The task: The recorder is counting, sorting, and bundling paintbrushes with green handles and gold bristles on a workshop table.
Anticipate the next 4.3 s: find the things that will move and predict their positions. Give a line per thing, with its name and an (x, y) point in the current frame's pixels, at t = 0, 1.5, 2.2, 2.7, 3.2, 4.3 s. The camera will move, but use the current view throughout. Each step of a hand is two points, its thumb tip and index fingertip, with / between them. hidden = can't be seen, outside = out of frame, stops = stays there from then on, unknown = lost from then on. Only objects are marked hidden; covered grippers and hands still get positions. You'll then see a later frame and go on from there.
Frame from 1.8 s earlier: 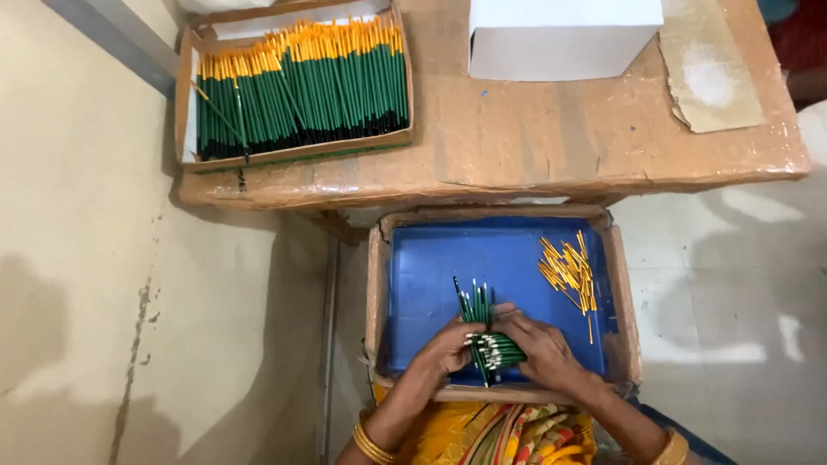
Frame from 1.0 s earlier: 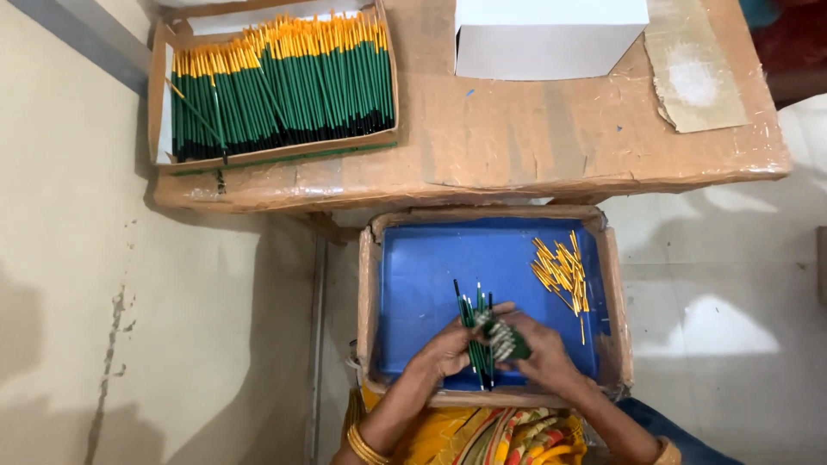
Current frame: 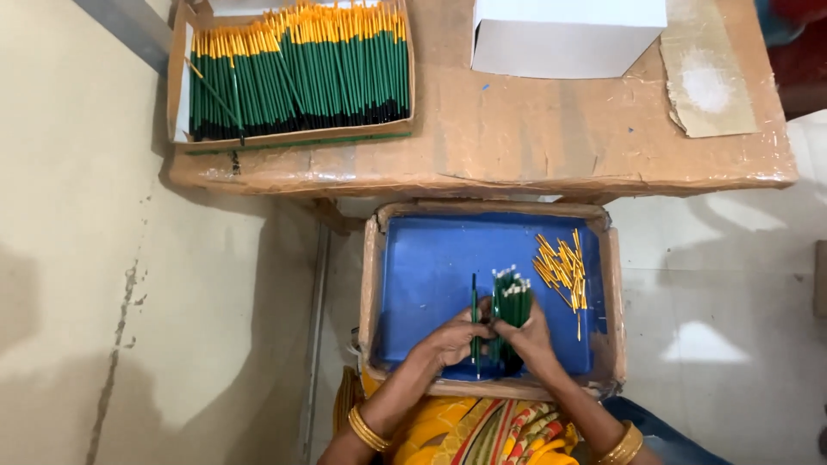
bundle of green brush handles: (510, 316) (523, 287) (571, 113) (550, 113) (535, 121) (564, 206)
left hand: (492, 332)/(501, 302) (492, 262)/(504, 255) (618, 118)/(597, 65) (601, 116)/(597, 90) (593, 137)/(584, 106) (560, 207)/(585, 204)
right hand: (496, 321)/(502, 298) (509, 295)/(508, 279) (528, 141)/(545, 103) (519, 149)/(541, 118) (499, 166)/(497, 141) (511, 301)/(541, 281)

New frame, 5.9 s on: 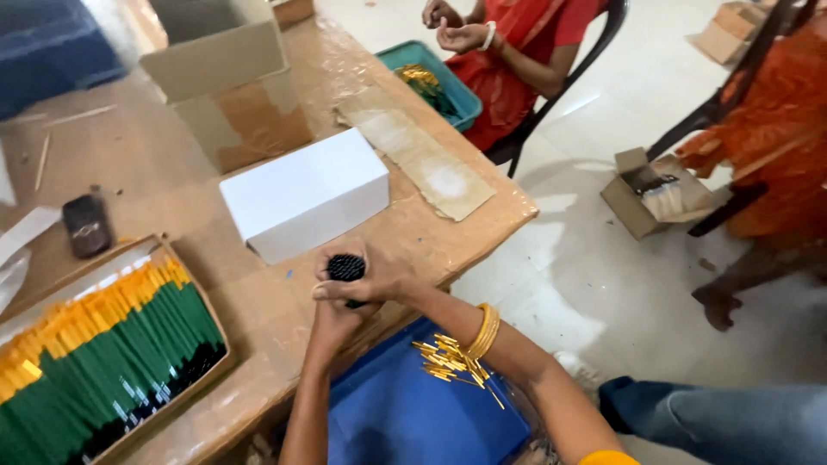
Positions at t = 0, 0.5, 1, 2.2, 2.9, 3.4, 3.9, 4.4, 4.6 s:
bundle of green brush handles: (348, 276) (362, 267) (357, 257) (373, 217) (317, 160) (316, 167) (314, 168) (373, 131) (430, 121)
white cardboard box: (306, 194) (306, 194) (306, 194) (274, 161) (175, 143) (192, 137) (188, 126) (241, 128) (279, 164)
left hand: (378, 301)/(365, 282) (449, 401)/(454, 373) outside (241, 216)/(212, 198) (113, 229)/(149, 216) (118, 228)/(155, 212) (116, 232)/(152, 214) (165, 216)/(165, 196) (222, 220)/(194, 199)
right hand: (317, 297)/(332, 285) (327, 260)/(347, 258) (329, 248)/(346, 246) (359, 190)/(372, 189) (288, 130)/(308, 135) (283, 138)/(303, 143) (278, 141)/(301, 146) (369, 71)/(377, 88) (435, 54)/(441, 79)

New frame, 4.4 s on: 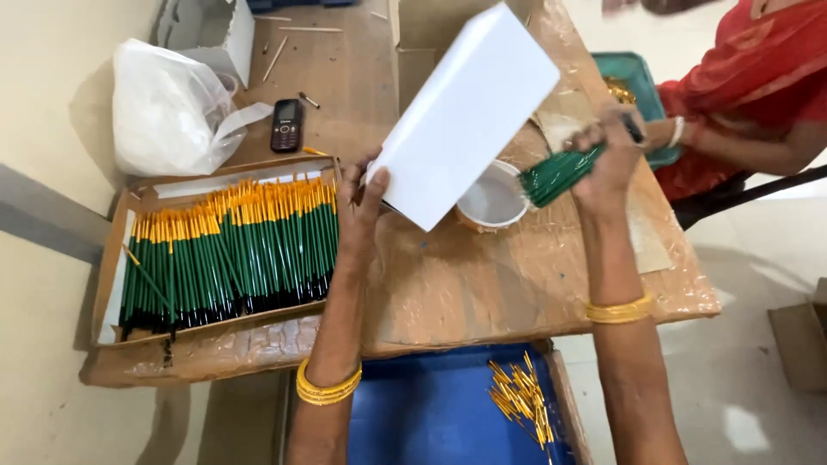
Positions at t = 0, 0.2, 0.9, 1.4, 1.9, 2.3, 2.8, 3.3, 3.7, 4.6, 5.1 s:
bundle of green brush handles: (579, 161) (650, 176) (645, 226) (653, 246) (679, 236) (685, 328) (574, 417) (558, 436) (552, 419) (538, 412) (526, 436)
white cardboard box: (463, 116) (474, 159) (482, 190) stops
left hand: (377, 172)/(376, 152) (411, 191)/(393, 162) (505, 270)/(502, 231) (584, 291)/(589, 280) (593, 287)/(595, 278) (575, 329)/(579, 319) (453, 402)/(454, 392) (176, 135)/(173, 115) (187, 141)/(175, 112) (147, 114)/(143, 90) (228, 147)/(234, 122)
right hand: (610, 102)/(609, 122) (700, 110)/(689, 137) (649, 180)/(661, 197) (664, 211)/(669, 228) (689, 192)/(697, 213) (775, 296)/(751, 316) (635, 371)/(619, 396) (608, 388)/(601, 411) (603, 376)/(597, 400) (581, 364)/(579, 387) (563, 384)/(560, 399)

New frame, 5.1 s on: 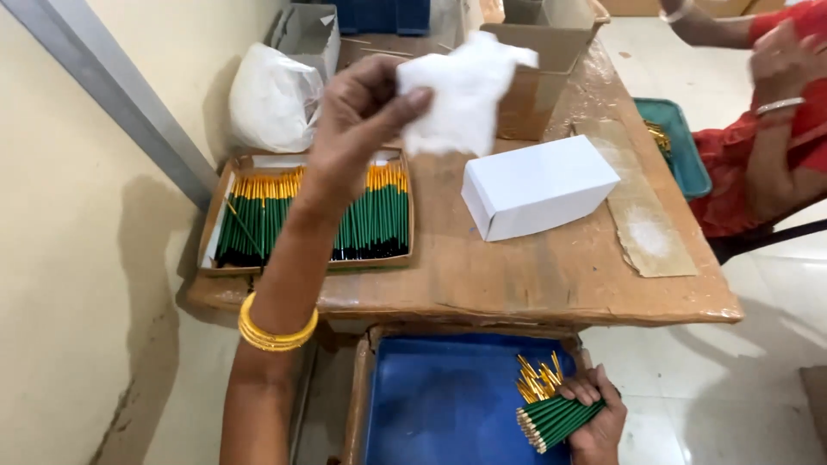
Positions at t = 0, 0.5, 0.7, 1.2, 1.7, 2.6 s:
bundle of green brush handles: (563, 416) (552, 464) outside (553, 462) (509, 436) (422, 270)
white tissue cloth: (459, 97) (670, 289) (754, 377) (774, 388) (671, 290) (604, 270)
left hand: (421, 98)/(421, 87) (619, 253)/(644, 209) (634, 325)/(684, 344) (676, 353)/(703, 367) (605, 313)/(622, 296) (535, 291)/(548, 276)
right hand: (601, 370)/(597, 383) (597, 406)/(591, 413) (597, 401)/(591, 402) (587, 393)/(589, 411) (467, 442)/(472, 436) (549, 306)/(524, 283)

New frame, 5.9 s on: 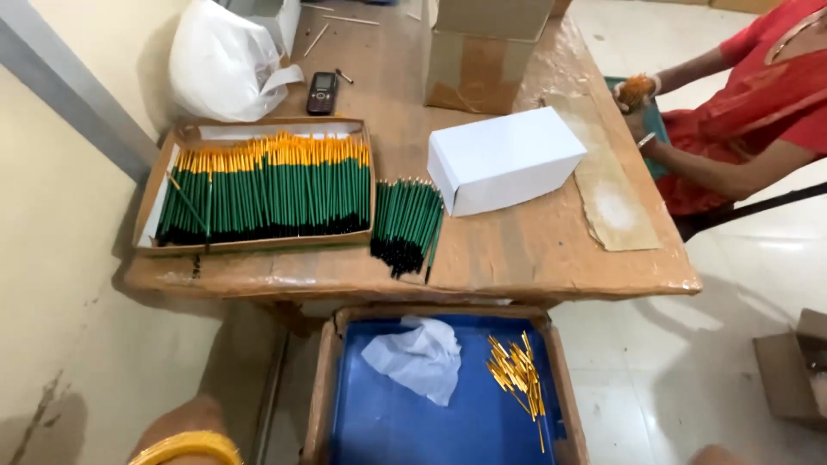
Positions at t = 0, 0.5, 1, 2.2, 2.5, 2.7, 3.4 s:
white tissue cloth: (416, 359) (416, 359) (416, 359) (534, 354) (505, 343) (453, 321) (231, 31)

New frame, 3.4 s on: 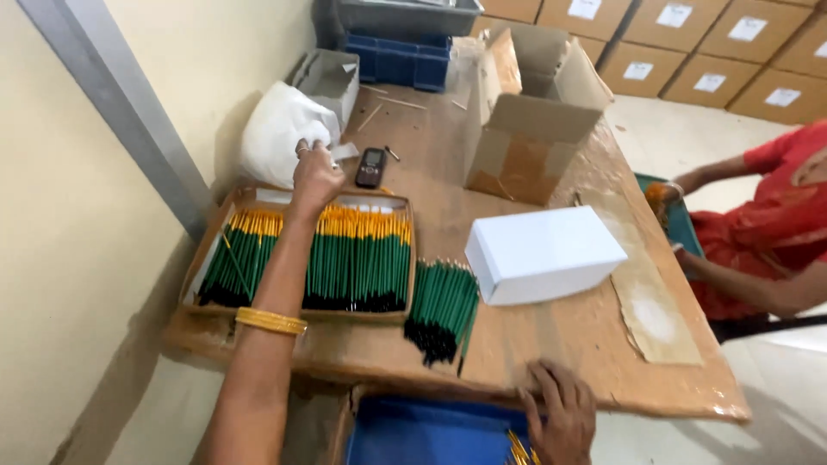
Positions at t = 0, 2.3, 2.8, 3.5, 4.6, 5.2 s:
bundle of green brush handles: (441, 310) (441, 310) (441, 310) (440, 297) (490, 287) (473, 291)
right hand: (525, 389)/(535, 363) (507, 394)/(530, 355) (428, 344)/(471, 310) (418, 304)/(469, 261) (454, 303)/(487, 261) (452, 313)/(455, 285)

